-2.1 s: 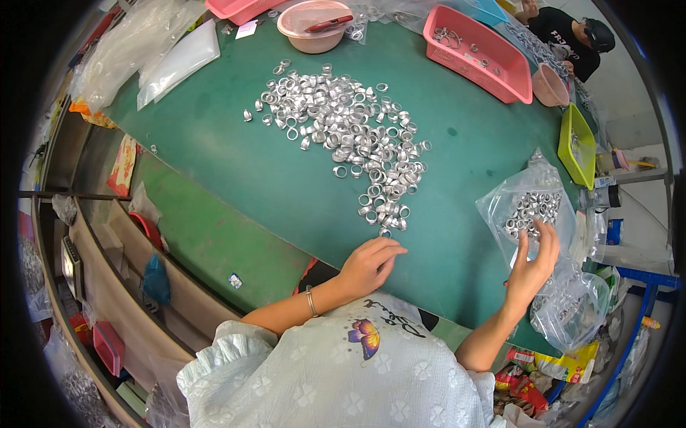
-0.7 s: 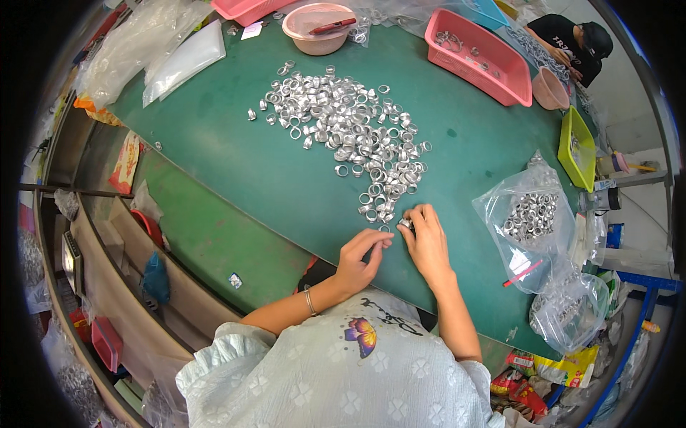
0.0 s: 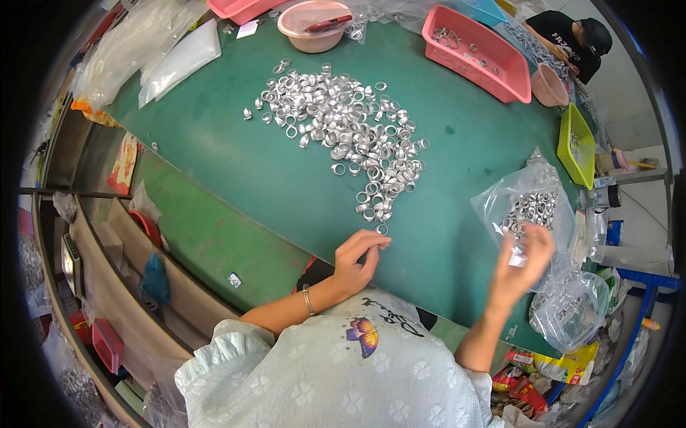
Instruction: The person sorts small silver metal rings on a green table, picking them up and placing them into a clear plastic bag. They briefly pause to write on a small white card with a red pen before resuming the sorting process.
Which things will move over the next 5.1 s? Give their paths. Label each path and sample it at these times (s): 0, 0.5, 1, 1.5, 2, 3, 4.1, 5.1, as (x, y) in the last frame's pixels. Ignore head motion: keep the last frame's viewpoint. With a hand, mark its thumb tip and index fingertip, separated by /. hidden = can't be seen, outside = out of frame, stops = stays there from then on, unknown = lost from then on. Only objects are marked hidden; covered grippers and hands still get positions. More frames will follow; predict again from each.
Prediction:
silver metal rings: (384, 212) (397, 222) (532, 234) hidden hidden hidden hidden hidden
silver metal rings: hidden hidden (406, 200) (411, 210) (509, 220) hidden hidden hidden
right hand: (503, 235)/(516, 223) (401, 227)/(400, 217) (521, 248)/(527, 232) (404, 217)/(412, 201) (499, 222)/(507, 219) (529, 226)/(547, 218) (440, 227)/(440, 215) (535, 231)/(541, 228)

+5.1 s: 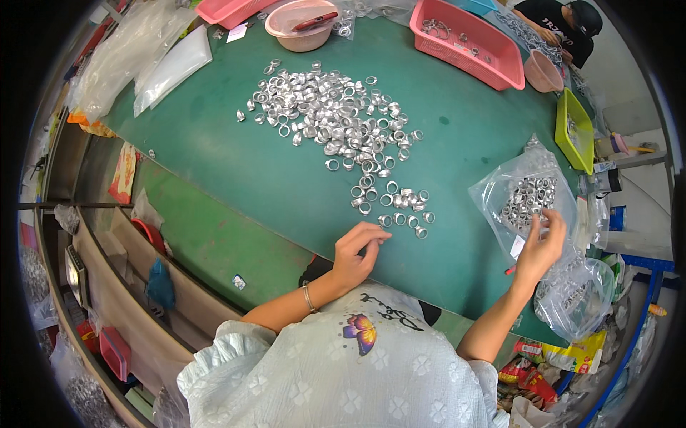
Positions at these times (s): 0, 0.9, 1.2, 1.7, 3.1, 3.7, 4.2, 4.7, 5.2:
silver metal rings: (421, 231) (493, 231) hidden hidden hidden hidden hidden hidden hidden
silver metal rings: hidden hidden hidden hidden (402, 203) (403, 202) (511, 218) hidden hidden
right hand: (535, 219)/(541, 216) (478, 229)/(495, 220) (453, 221)/(460, 210) (421, 214)/(430, 207) (421, 235)/(423, 222) (397, 221)/(406, 197) (499, 218)/(511, 206) (394, 207)/(402, 185) (413, 210)/(412, 197)

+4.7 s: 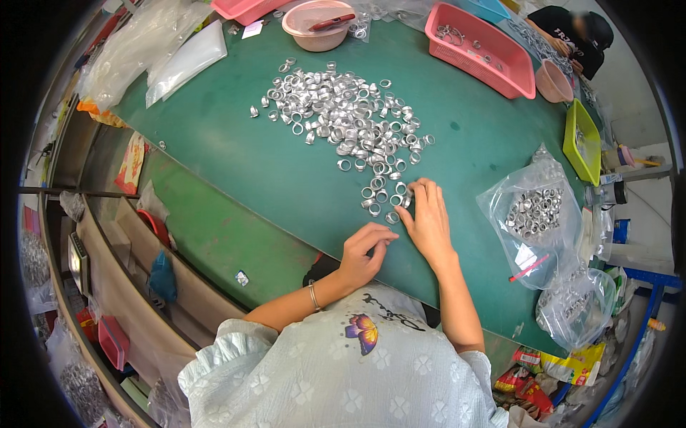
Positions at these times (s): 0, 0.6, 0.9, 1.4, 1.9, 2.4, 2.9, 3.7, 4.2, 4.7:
silver metal rings: (408, 197) (414, 204) (519, 210) hidden hidden hidden hidden hidden hidden hidden
silver metal rings: (396, 199) (396, 199) (396, 199) (400, 194) (528, 231) hidden hidden hidden hidden hidden
silver metal rings: (392, 217) (392, 217) (392, 217) (392, 217) (392, 217) (392, 217) (388, 195) hidden hidden hidden
left hand: (380, 239)/(394, 236) (381, 240)/(395, 236) (380, 241)/(394, 237) (380, 240)/(394, 235) (381, 240)/(396, 238) (372, 237)/(386, 235) (374, 237)/(388, 236) (379, 243)/(392, 240) (385, 228)/(390, 197) (392, 233)/(403, 214)
right hand: (402, 210)/(411, 188) (420, 213)/(420, 200) (513, 219)/(522, 206) (400, 207)/(404, 189) (524, 232)/(528, 227) (392, 227)/(398, 209) (385, 200)/(389, 186) (482, 208)/(495, 191) (385, 170)/(392, 140) (413, 236)/(417, 217)

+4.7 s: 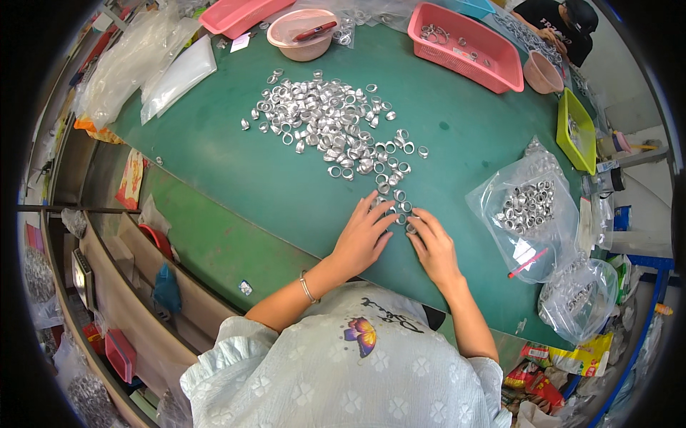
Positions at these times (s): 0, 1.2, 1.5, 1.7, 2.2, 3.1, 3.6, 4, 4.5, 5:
silver metal rings: (412, 228) (447, 241) hidden hidden hidden hidden hidden hidden hidden hidden
silver metal rings: hidden (402, 223) (402, 223) (402, 223) (402, 223) (402, 223) (408, 223) (412, 209) hidden hidden
left hand: (387, 236)/(397, 217) (375, 238)/(385, 224) (376, 237)/(386, 225) (375, 237)/(385, 226) stops
right hand: (409, 237)/(411, 219) (443, 249)/(449, 235) (499, 227)/(511, 218) (432, 235)/(432, 222) (421, 236)/(423, 230) (510, 226)/(526, 211) (404, 230)/(413, 217) (408, 215)/(411, 205) (420, 223)/(425, 209) (401, 198)/(405, 182)

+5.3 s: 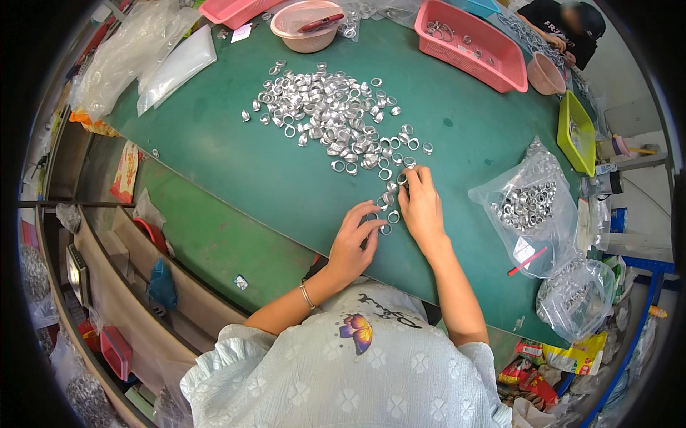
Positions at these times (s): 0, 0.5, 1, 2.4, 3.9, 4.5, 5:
silver metal rings: (403, 179) (533, 217) hidden hidden hidden hidden hidden
silver metal rings: hidden hidden hidden hidden (370, 234) (383, 227) (433, 232)
left hand: (374, 231)/(383, 224) (373, 232)/(384, 225) (375, 230)/(382, 222) (372, 231)/(382, 224) (361, 226)/(367, 206) (359, 233)/(365, 210) (369, 238)/(376, 218)
right hand: (405, 186)/(403, 173) (524, 216)/(530, 206) (408, 181)/(409, 169) (506, 194)/(516, 178) (478, 230)/(487, 218) (377, 244)/(378, 232) (433, 237)/(436, 231)

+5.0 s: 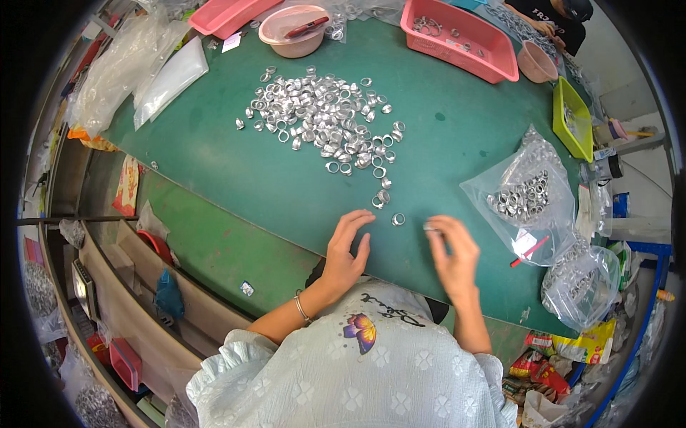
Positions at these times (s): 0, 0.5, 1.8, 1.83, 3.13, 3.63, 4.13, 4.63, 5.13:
silver metal rings: hidden hidden (378, 173) (378, 173) (375, 168) (401, 179) (507, 198) hidden hidden
left hand: (366, 236)/(372, 216) (371, 220)/(378, 195) (368, 223)/(368, 195) (367, 223)/(367, 194) (362, 218)/(365, 192) (365, 220)/(368, 195) (363, 219)/(367, 196) (344, 197)/(342, 170) (350, 198)/(359, 177)
right hand: (431, 232)/(432, 225) (396, 232)/(404, 212) (386, 200)/(391, 192) (385, 203)/(389, 194) (372, 186)/(375, 170) (400, 184)/(398, 177) (509, 201)/(510, 192) (350, 171)/(361, 134) (361, 187)/(362, 176)

